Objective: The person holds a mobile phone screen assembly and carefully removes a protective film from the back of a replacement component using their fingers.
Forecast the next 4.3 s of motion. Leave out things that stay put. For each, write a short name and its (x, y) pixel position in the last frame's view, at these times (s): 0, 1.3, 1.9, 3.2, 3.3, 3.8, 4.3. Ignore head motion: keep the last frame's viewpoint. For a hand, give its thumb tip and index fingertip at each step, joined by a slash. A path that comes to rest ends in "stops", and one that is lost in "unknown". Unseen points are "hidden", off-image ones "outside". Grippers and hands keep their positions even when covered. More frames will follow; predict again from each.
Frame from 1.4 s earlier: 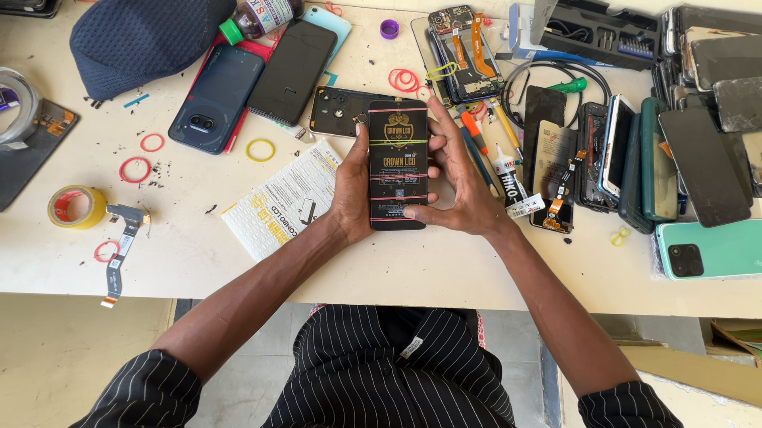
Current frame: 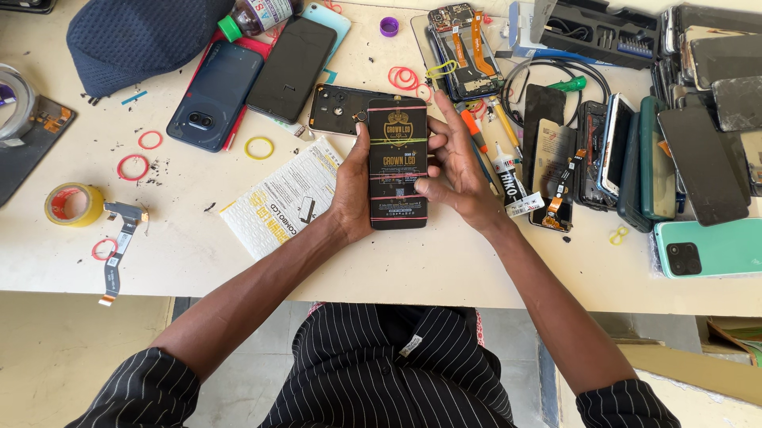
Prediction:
black phone screen assembly with rubber bands: (398, 164) (393, 152) (394, 177) (403, 179) (403, 178) (401, 179) (398, 182)
left hand: (358, 120)/(431, 133) (347, 122)/(404, 114) (386, 131)/(387, 120) (366, 117)/(389, 113) (364, 115)/(386, 112) (393, 133)/(389, 117) (375, 113)/(394, 122)
right hand: (418, 186)/(442, 93) (420, 195)/(414, 141) (432, 156)/(419, 153) (429, 137)/(423, 145) (427, 136)/(422, 144) (425, 139)/(419, 145) (419, 144)/(412, 151)

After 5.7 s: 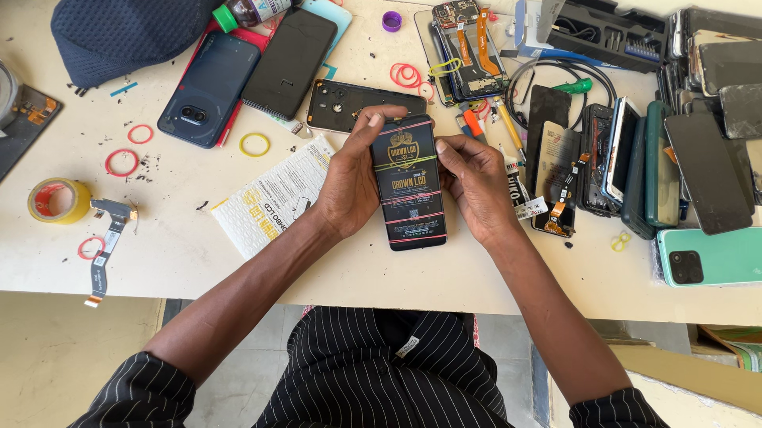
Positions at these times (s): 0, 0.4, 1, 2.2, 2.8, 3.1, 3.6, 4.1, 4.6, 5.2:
left hand: (376, 115)/(401, 113) (379, 116)/(401, 110) (366, 112)/(401, 112) (356, 108)/(393, 100) (354, 105)/(394, 99) (354, 106)/(395, 97) (356, 106)/(395, 97) (405, 138)/(406, 116) (406, 141)/(408, 122) (409, 140)/(404, 132)
right hand: (440, 145)/(431, 145) (438, 148)/(429, 148) (436, 147)/(426, 147) (414, 198)/(421, 133) (404, 206)/(416, 126) (396, 204)/(415, 124) (404, 203)/(418, 125) (442, 151)/(427, 151) (429, 156)/(423, 155) (429, 153)/(422, 156)

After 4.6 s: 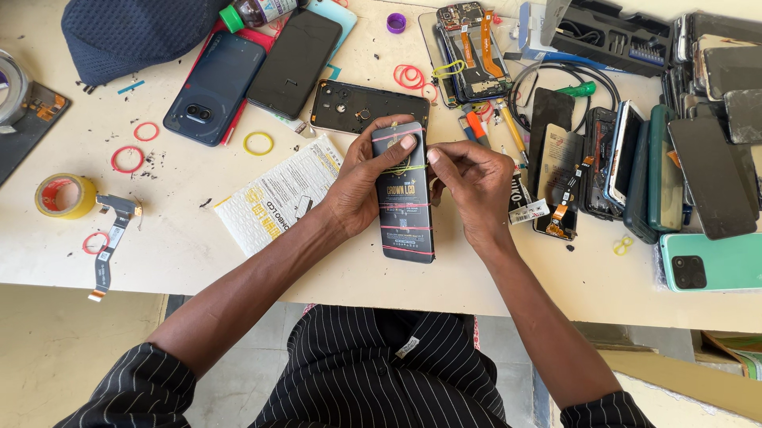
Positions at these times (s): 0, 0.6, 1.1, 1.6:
left hand: (409, 140)/(411, 121) (412, 139)/(407, 132) (403, 130)/(404, 128) (377, 115)/(402, 121)

